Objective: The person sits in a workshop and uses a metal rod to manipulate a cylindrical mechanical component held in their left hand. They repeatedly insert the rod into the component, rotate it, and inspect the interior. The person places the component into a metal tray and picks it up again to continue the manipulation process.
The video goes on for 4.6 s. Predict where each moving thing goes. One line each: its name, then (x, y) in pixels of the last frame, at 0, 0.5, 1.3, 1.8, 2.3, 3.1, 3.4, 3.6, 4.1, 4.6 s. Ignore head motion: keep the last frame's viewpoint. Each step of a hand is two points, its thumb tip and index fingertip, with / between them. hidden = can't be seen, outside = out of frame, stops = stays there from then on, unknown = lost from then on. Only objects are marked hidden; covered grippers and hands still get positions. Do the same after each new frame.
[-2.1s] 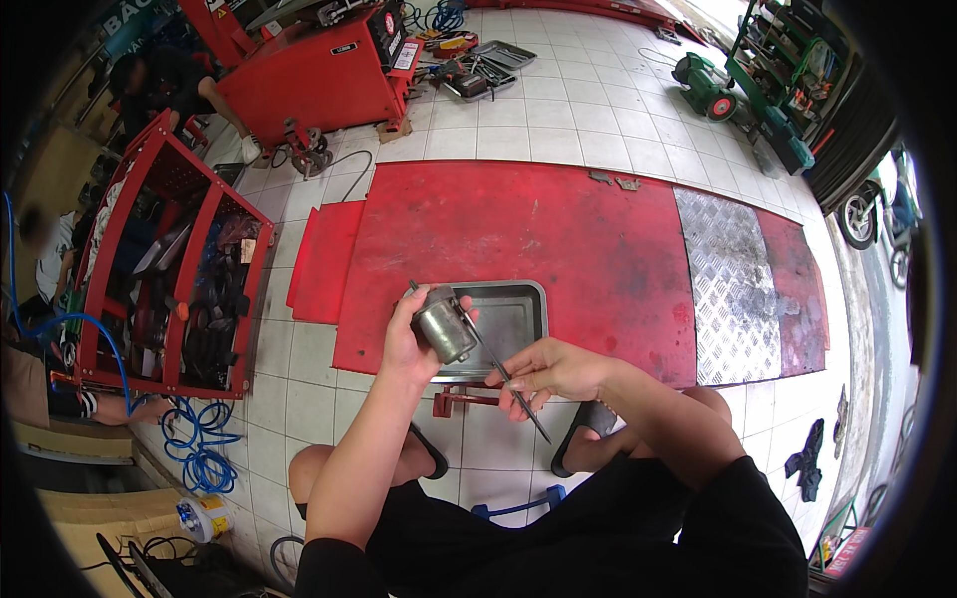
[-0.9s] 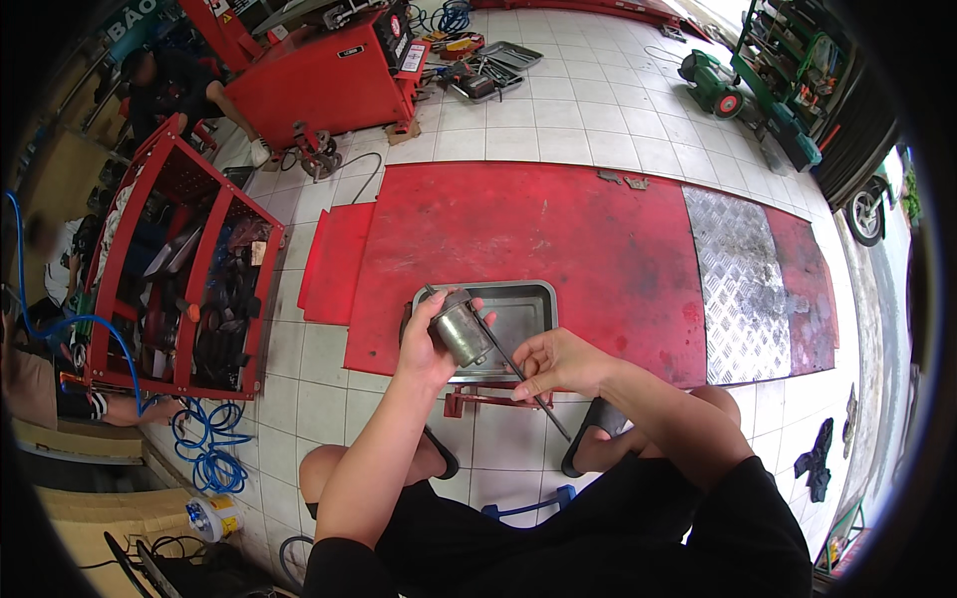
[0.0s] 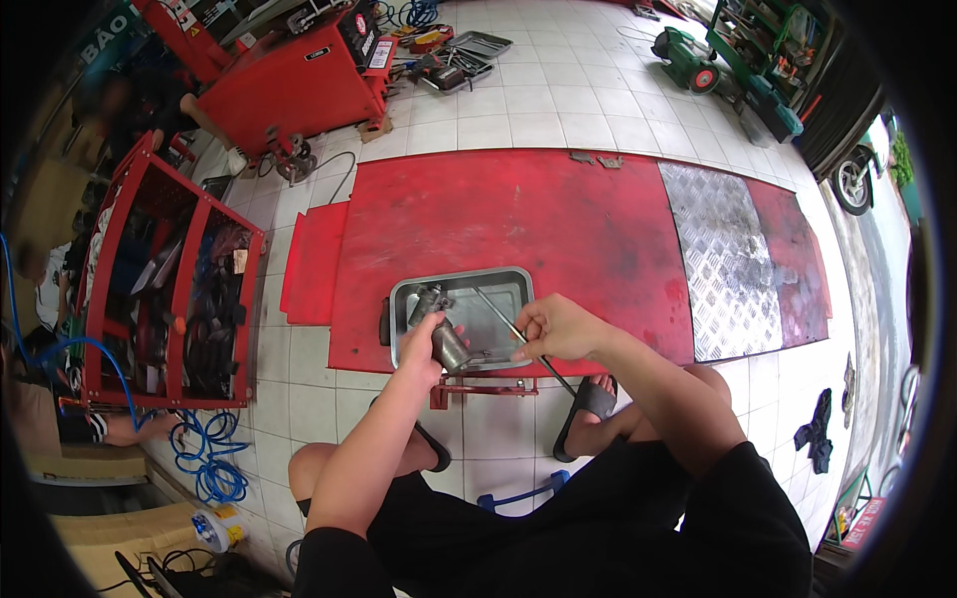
cylindrical metal starter motor: (447, 342) (450, 335) (472, 315) (461, 329) (467, 337) (430, 324) (429, 325) (431, 320) stops
long dark metal rod: (526, 342) (522, 346) (498, 310) (519, 378) (523, 348) (496, 344) (496, 342) (497, 341) (500, 325) (500, 330)
left hand: (441, 314)/(445, 317) (440, 305)/(444, 302) (420, 294)/(450, 292) (412, 288)/(459, 285) (444, 292)/(465, 301) (395, 288)/(416, 293) (397, 287)/(417, 293) (391, 285)/(418, 288) (401, 291)/(416, 288) (398, 290)/(412, 288)
right hand: (520, 357)/(519, 337) (519, 354)/(516, 343) (476, 349)/(500, 338) (480, 344)/(481, 358) (513, 344)/(502, 342) (506, 347)/(497, 360) (505, 344)/(497, 356) (504, 341)/(495, 355) (509, 332)/(507, 332) (501, 329)/(506, 339)

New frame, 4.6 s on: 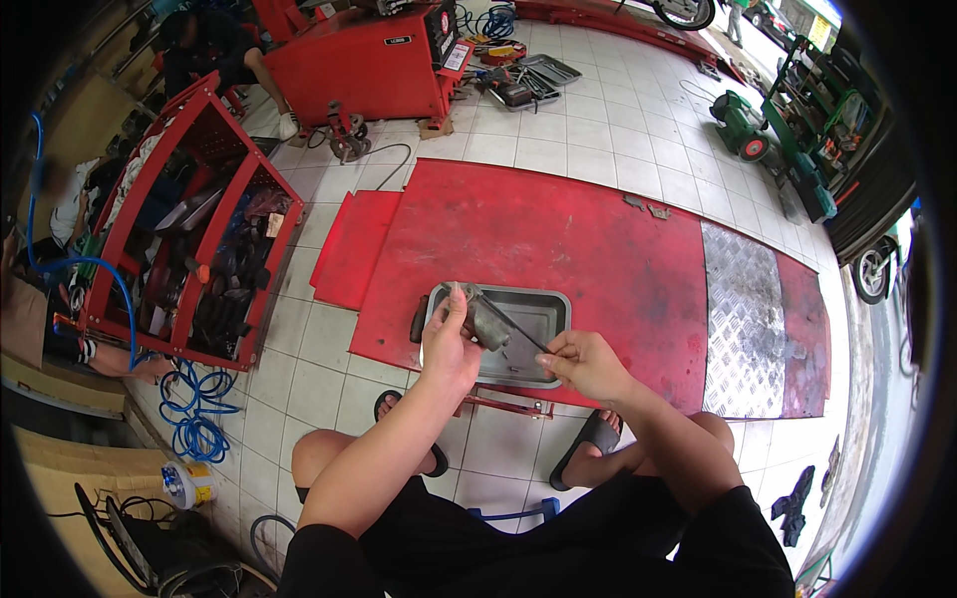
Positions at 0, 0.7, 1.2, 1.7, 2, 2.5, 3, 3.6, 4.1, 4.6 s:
cylindrical metal starter motor: (484, 321) (494, 327) (493, 328) (494, 329) (498, 330) (479, 326) (456, 309) (477, 318) (533, 349) (532, 379)
long dark metal rod: (541, 348) (543, 349) (543, 351) (543, 353) (543, 355) (547, 384) (540, 351) (546, 355) (613, 340) (623, 332)
left hand: (455, 289)/(465, 290) (464, 291)/(473, 296) (465, 291)/(476, 296) (465, 291)/(477, 296) (479, 297)/(479, 296) (496, 313)/(477, 295) (466, 289)/(450, 280) (445, 281)/(465, 284) (486, 319)/(522, 328) (501, 345)/(533, 362)
right hand: (544, 348)/(544, 359) (546, 343)/(542, 366) (542, 345)/(541, 360) (542, 344)/(535, 360) (538, 351)/(535, 365) (539, 368)/(526, 386) (545, 354)/(541, 366) (556, 350)/(535, 352) (578, 345)/(573, 324) (587, 347)/(596, 313)

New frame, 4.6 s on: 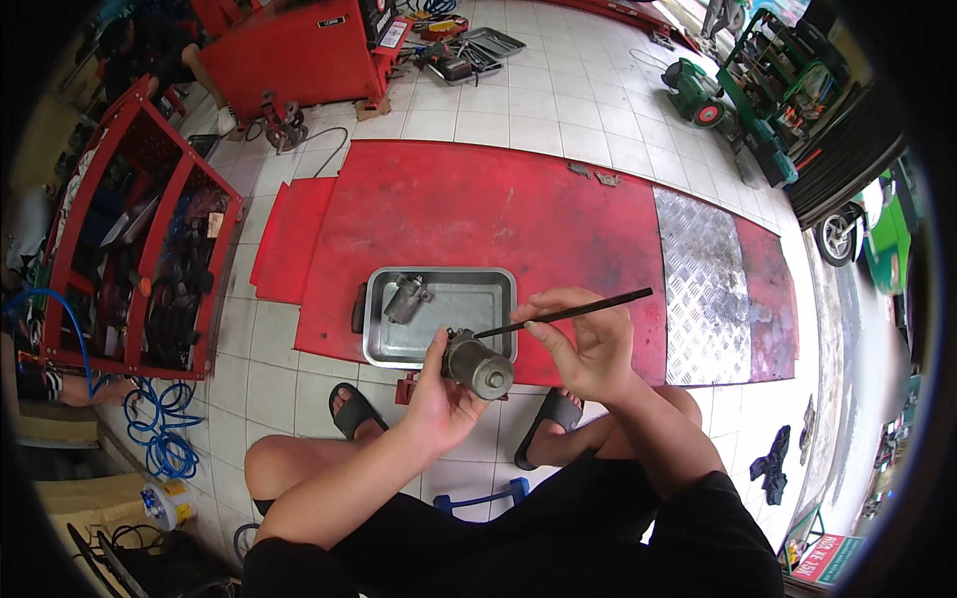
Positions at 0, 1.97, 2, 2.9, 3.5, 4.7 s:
cylindrical metal starter motor: (477, 365) (466, 354) stops
long dark metal rod: (567, 312) (543, 324) (544, 324) (542, 340) (539, 323) (539, 331)
left hand: (440, 332)/(477, 347) (424, 327)/(459, 342) (424, 327)/(459, 342) (422, 325)/(451, 336) stops
right hand: (528, 332)/(535, 294) (511, 334)/(518, 310) (509, 334)/(516, 311) (510, 342)/(517, 320) (512, 331)/(514, 288) (508, 338)/(507, 322)

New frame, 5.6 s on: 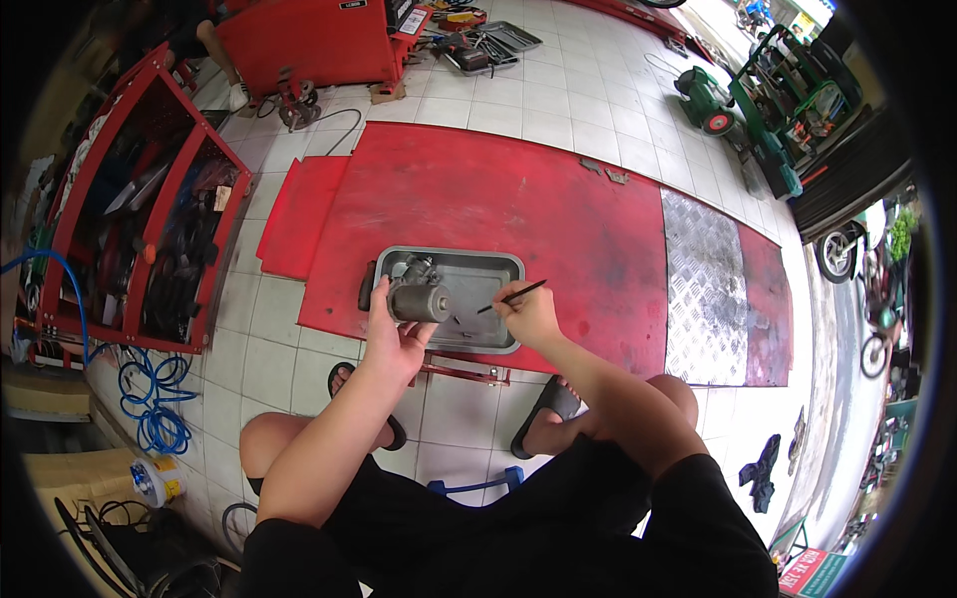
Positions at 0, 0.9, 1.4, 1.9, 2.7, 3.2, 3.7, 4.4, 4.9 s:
cylindrical metal starter motor: (417, 302) (412, 292) (404, 290) (409, 291) (413, 292) (444, 299) (453, 328) (452, 352) (461, 361)
long dark metal rod: (511, 298) (525, 312) (514, 348) (500, 322) (519, 314) (498, 303) (511, 325) (580, 300) (588, 329)
left hand: (384, 276)/(405, 287) (370, 257)/(393, 260) (361, 256)/(386, 261) (366, 256)/(388, 260) (367, 258)/(395, 261) (417, 305)/(428, 258) (428, 326)/(472, 278) (418, 297)/(475, 313) (441, 311)/(477, 319)
right hand: (501, 302)/(500, 298) (528, 324)/(530, 321) (521, 359)/(520, 354) (509, 338)/(507, 335) (526, 326)/(527, 318) (463, 343)/(463, 315) (479, 355)/(464, 354) (550, 313)/(553, 296) (555, 337)/(560, 320)

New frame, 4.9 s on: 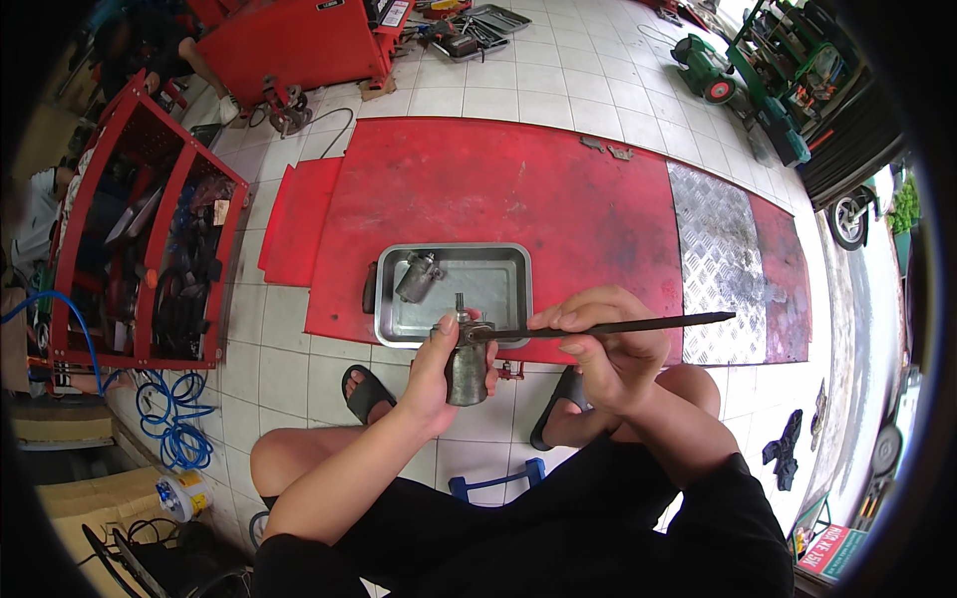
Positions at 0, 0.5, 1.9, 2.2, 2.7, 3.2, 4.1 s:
cylindrical metal starter motor: (467, 363) (465, 367) (458, 375) (450, 383) (444, 382) (455, 377) (477, 375)
long dark metal rod: (595, 329) (584, 337) (578, 335) (573, 377) (566, 388) (574, 356) (583, 323)
left hand: (441, 313)/(480, 318) (453, 316)/(474, 329) (462, 318)/(472, 350) (462, 331)/(472, 360) (466, 331)/(468, 364) (461, 322)/(469, 354) (487, 327)/(495, 349)
right hand: (559, 339)/(563, 321) (544, 341)/(543, 334) (541, 346)/(537, 336) (541, 389)/(537, 375) (537, 392)/(528, 382) (527, 360)/(524, 345) (554, 334)/(549, 301)

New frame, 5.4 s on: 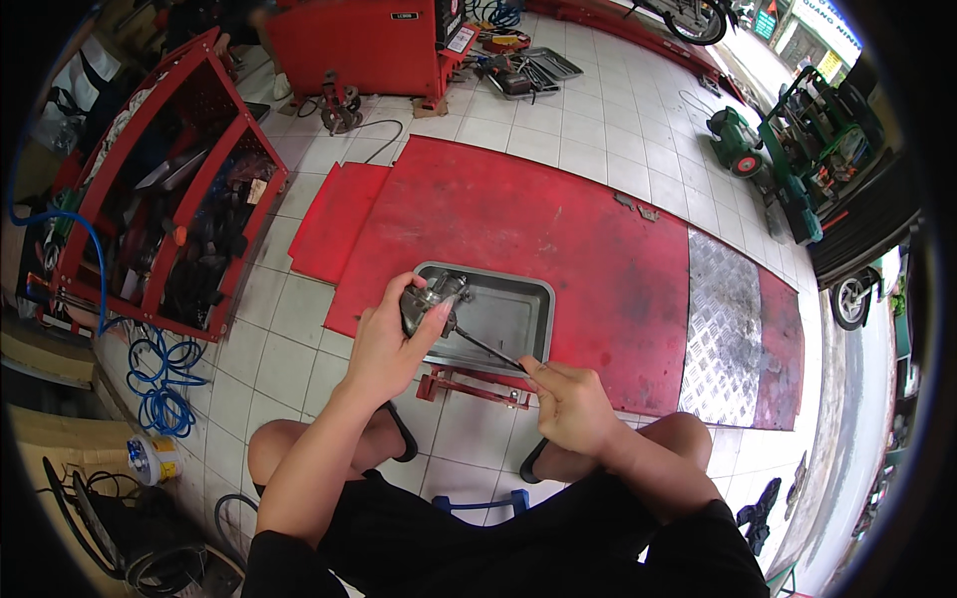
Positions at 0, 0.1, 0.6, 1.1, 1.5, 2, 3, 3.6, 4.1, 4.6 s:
cylindrical metal starter motor: (428, 309) (426, 309) (449, 332) (443, 324) (451, 327) (447, 320) (448, 318) (447, 313) (470, 311) (492, 319)
long dark metal rod: (519, 366) (519, 369) (528, 381) (549, 364) (540, 367) (534, 360) (529, 359) (517, 354) (537, 351) (562, 348)
left hand: (440, 307)/(427, 286) (440, 305)/(426, 283) (469, 329)/(446, 301) (458, 315)/(444, 303) (467, 319)/(451, 305) (466, 309)/(447, 303) (468, 308)/(447, 303) (474, 308)/(448, 298) (486, 306)/(456, 296) (509, 316)/(475, 307)
right hand: (533, 383)/(523, 368) (528, 378)/(521, 371) (527, 387)/(523, 390) (533, 364)/(535, 360) (529, 367)/(534, 366) (516, 355)/(520, 348) (511, 364)/(515, 352) (526, 364)/(521, 355) (542, 361)/(536, 353) (547, 355)/(553, 345)

